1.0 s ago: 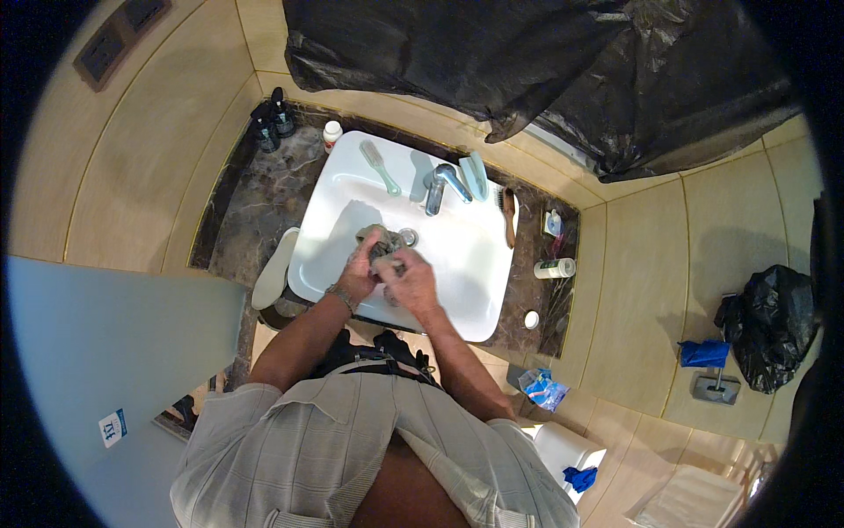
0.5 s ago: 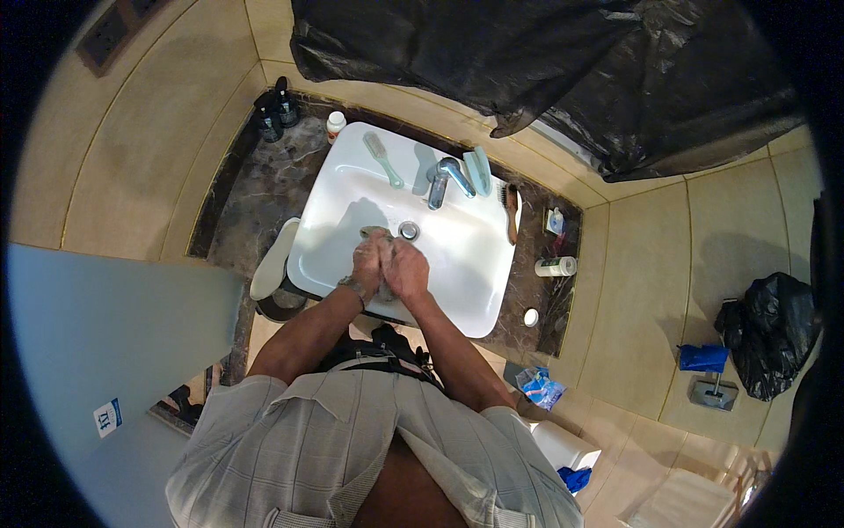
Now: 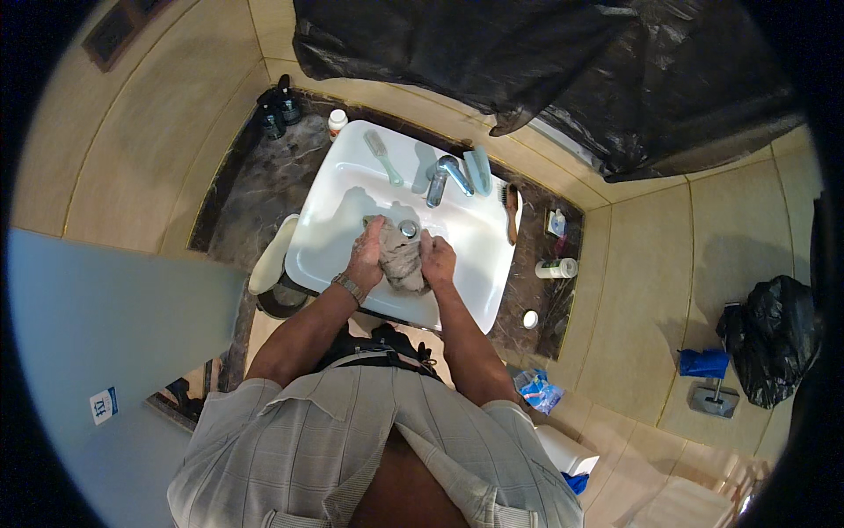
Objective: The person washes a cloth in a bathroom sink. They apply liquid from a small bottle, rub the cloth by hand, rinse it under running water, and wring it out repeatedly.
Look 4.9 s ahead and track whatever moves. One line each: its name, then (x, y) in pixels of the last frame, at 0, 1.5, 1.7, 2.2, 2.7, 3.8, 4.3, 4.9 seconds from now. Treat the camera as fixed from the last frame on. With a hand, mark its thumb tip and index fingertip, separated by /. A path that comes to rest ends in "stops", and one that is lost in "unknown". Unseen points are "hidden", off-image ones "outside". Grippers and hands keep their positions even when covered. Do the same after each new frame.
left hand: (390, 230)/(389, 222) (370, 203)/(395, 209) (382, 221)/(403, 231) (401, 237)/(408, 236) (392, 221)/(407, 230) (398, 257)/(400, 230) (393, 221)/(403, 227) (393, 239)/(399, 235)
right hand: (419, 231)/(426, 244) (410, 250)/(415, 241) (422, 238)/(425, 234) (403, 230)/(409, 240) (405, 230)/(410, 235) (398, 228)/(408, 229) (430, 226)/(437, 230) (404, 224)/(410, 235)

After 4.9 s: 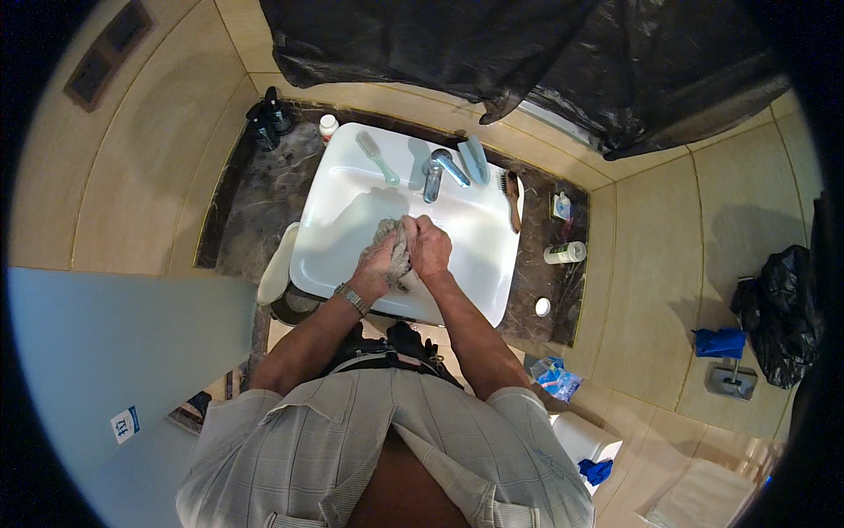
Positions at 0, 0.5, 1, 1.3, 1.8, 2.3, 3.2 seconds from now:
left hand: (391, 237)/(398, 232) (392, 222)/(401, 225) (376, 226)/(392, 234) (399, 261)/(402, 235) (392, 258)/(383, 232) (376, 228)/(388, 222) (388, 248)/(384, 230)
right hand: (399, 221)/(407, 231) (415, 227)/(417, 229) (420, 228)/(418, 233) (366, 257)/(380, 258) (374, 245)/(388, 249) (417, 230)/(425, 238) (373, 259)/(385, 262)

